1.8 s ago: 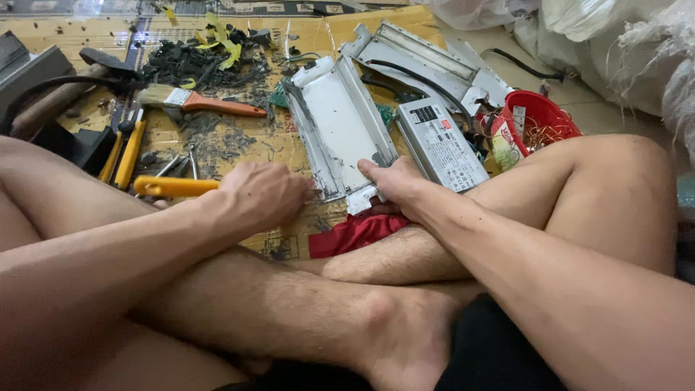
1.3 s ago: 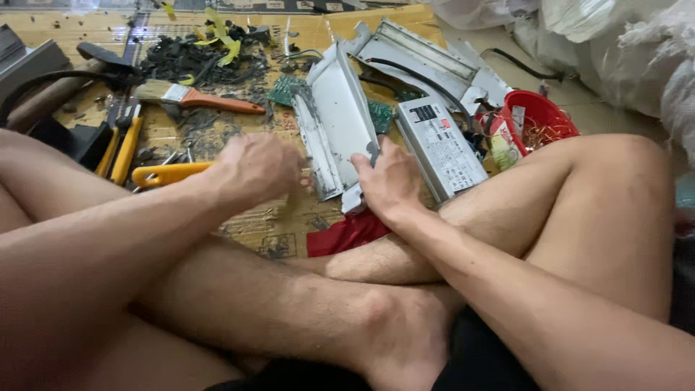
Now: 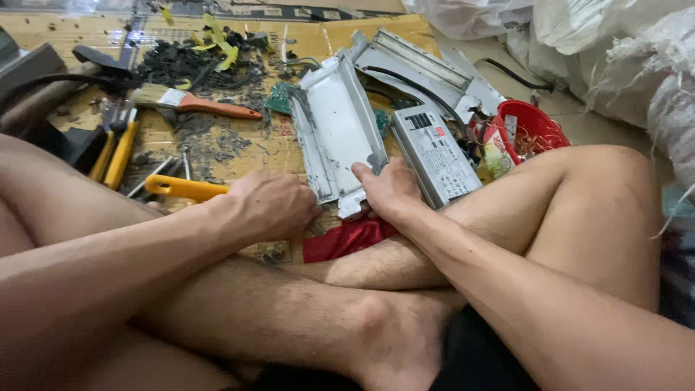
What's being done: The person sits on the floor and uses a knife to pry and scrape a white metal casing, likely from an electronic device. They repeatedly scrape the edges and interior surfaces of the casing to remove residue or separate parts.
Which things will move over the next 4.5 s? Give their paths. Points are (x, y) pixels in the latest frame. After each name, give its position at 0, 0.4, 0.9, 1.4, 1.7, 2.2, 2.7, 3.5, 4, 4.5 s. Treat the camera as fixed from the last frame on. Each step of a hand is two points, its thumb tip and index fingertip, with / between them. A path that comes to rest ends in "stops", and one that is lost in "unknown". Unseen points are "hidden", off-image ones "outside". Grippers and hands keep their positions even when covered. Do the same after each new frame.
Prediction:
yellow-handled knife: (217, 192) (193, 166) (166, 187) (195, 176) (191, 174) (211, 158) stops
amber-handled screwdriver: hidden hidden hidden (192, 205) (192, 205) hidden hidden (299, 197) hidden hidden
left hand: (311, 208)/(291, 220) (279, 144)/(273, 157) (255, 192)/(256, 190) (182, 140)/(173, 149) (172, 172)/(149, 169) (256, 195)/(217, 183) (299, 172)/(293, 179) (304, 194)/(308, 195) (307, 224)/(304, 221) (297, 218)/(292, 226)
right hand: (354, 163)/(384, 172) (340, 180)/(363, 186) (361, 162)/(377, 182) (344, 179)/(367, 189) (348, 182)/(371, 194) (340, 187)/(364, 199) (337, 186)/(363, 192) (341, 186)/(366, 191) (338, 184)/(365, 193) (340, 183)/(362, 196)

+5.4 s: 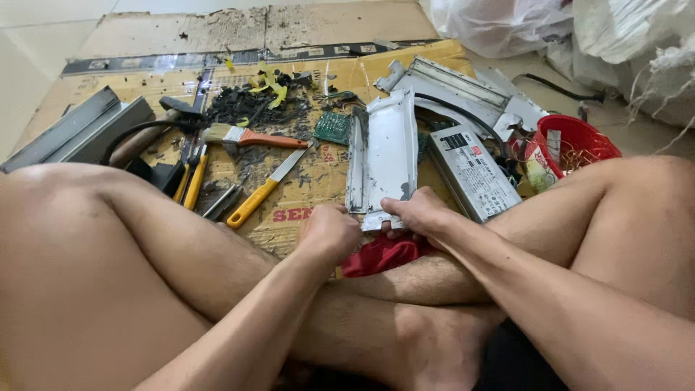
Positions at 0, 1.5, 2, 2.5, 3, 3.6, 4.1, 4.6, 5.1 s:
white metal casing: (384, 156) (398, 153) (399, 152) (397, 157) (397, 154) (399, 155) (393, 157) stops
left hand: (348, 226)/(353, 241) (346, 213)/(356, 212) (349, 215)/(358, 207) (351, 217)/(355, 217) (353, 213)/(359, 213) (361, 209)/(364, 205) (366, 223)/(369, 224) (345, 231)/(343, 237) (358, 233)/(360, 238)
right hand: (383, 209)/(400, 218) (389, 199)/(406, 208) (389, 197)/(404, 209) (387, 202)/(404, 214) (385, 203)/(402, 211) (387, 198)/(402, 210) (384, 202)/(398, 213) (386, 196)/(406, 209) (389, 195)/(403, 211)

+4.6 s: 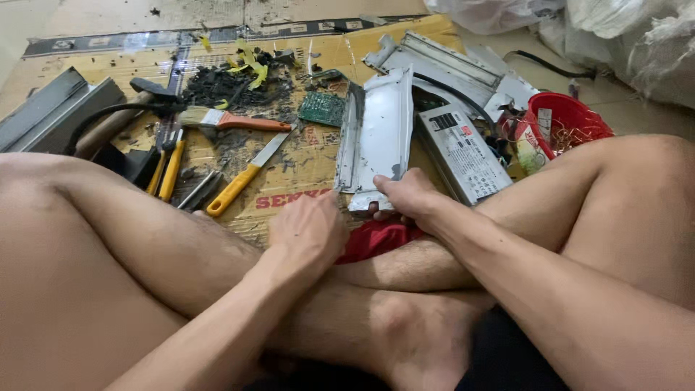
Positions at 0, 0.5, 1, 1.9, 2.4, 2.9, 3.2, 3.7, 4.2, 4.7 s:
white metal casing: (378, 136) (377, 139) (377, 138) (379, 138) (379, 139) (381, 135) (382, 136) (387, 135) (389, 138) (399, 131)
left hand: (330, 217)/(329, 224) (343, 219)/(346, 224) (349, 222)/(355, 226) (328, 214)/(336, 215) (337, 208)/(344, 211) (335, 210)/(339, 209) (334, 203)/(341, 204) (347, 199)/(353, 198) (338, 211)/(345, 202) (268, 157)/(271, 160)
right hand: (372, 180)/(394, 193) (375, 179)/(391, 196) (361, 184)/(384, 196) (373, 179)/(392, 195) (373, 177)/(389, 193) (363, 181)/(386, 193) (363, 180)/(385, 192) (367, 181)/(389, 194) (369, 180)/(391, 192) (407, 146)/(427, 161)

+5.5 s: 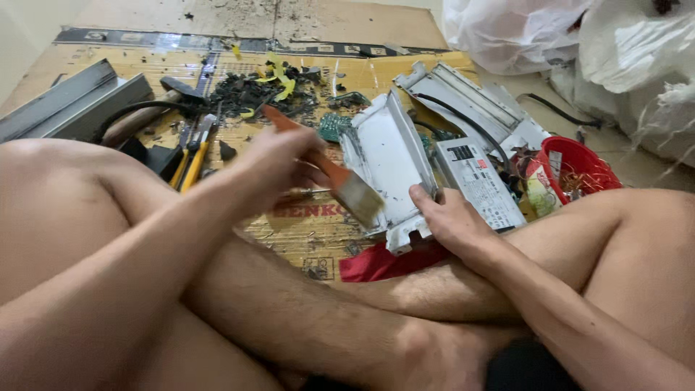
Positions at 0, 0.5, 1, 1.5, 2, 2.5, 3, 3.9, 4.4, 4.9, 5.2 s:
white metal casing: (389, 168) (385, 170) (383, 167) (391, 153) (382, 167) (388, 165) (386, 165) (397, 162) (388, 163) (377, 163) (375, 162)
orange-handled paintbrush: (331, 172) (315, 154) (338, 176) (349, 194) (334, 167) (326, 162) (341, 187) (208, 127) (200, 136) stops
amber-handled screwdriver: (301, 195) (301, 195) (301, 195) (301, 195) (301, 195) (301, 195) (301, 195) (301, 195) (308, 193) (341, 175) (353, 157)
left hand: (324, 146)/(319, 147) (315, 139)/(314, 145) (327, 143)/(330, 155) (343, 163)/(343, 177) (322, 143)/(319, 150) (335, 156)/(334, 154) (339, 167)/(339, 173) (191, 106)/(179, 119) (304, 206)/(294, 198) (348, 181)/(346, 166) (366, 161)/(355, 153)
right hand: (404, 187)/(424, 216) (404, 193)/(423, 228) (397, 191)/(415, 225) (409, 180)/(422, 212) (407, 197)/(414, 217) (405, 207)/(416, 207) (409, 203)/(421, 207) (417, 194)/(422, 197) (410, 202)/(415, 199) (399, 204)/(405, 196) (404, 201)/(399, 199)

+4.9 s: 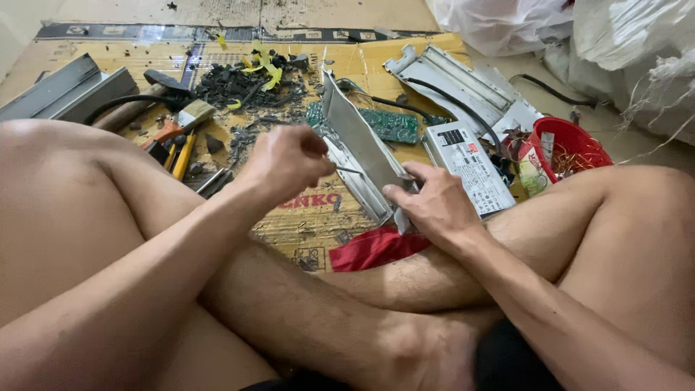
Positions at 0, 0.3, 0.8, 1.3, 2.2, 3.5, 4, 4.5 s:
amber-handled screwdriver: (326, 163) (336, 144) (334, 132) (341, 141) (327, 129) (327, 148) (330, 148) (325, 136)
left hand: (333, 169)/(332, 154) (350, 148)/(340, 140) (343, 136)/(338, 133) (355, 141)/(347, 134) (337, 127)/(329, 124) (337, 138)/(328, 135) (339, 142)/(333, 136) (328, 122)/(316, 116)
right hand: (386, 190)/(393, 183) (391, 188)/(387, 186) (399, 181)/(399, 183) (389, 186)/(390, 182) (387, 188)/(395, 179) (396, 180)/(400, 174) stops

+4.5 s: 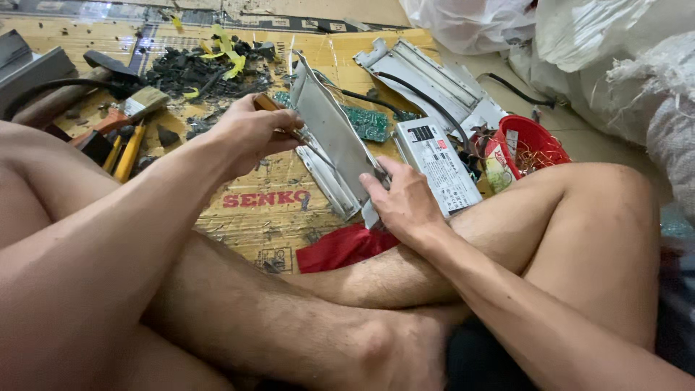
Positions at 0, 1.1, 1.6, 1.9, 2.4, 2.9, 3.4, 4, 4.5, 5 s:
amber-handled screwdriver: (293, 129) (287, 126) (287, 130) (293, 134) (294, 144) (307, 161) (284, 161) (304, 206) (318, 214) (309, 214)
left hand: (296, 114)/(284, 108) (301, 120)/(286, 119) (292, 116)/(277, 112) (304, 123)/(285, 112) (307, 127)/(287, 129) (326, 153)/(308, 150) (300, 140)/(276, 140) (293, 216)/(310, 213) (296, 247)/(315, 223) (301, 221)/(312, 224)
right hand: (367, 174)/(371, 169) (352, 178)/(374, 182) (352, 196)/(373, 202) (351, 197)/(373, 202) (355, 192)/(375, 208) (354, 191)/(379, 202) (354, 195)/(377, 204) (354, 191)/(381, 200) (344, 193)/(379, 198) (352, 196)/(377, 204)

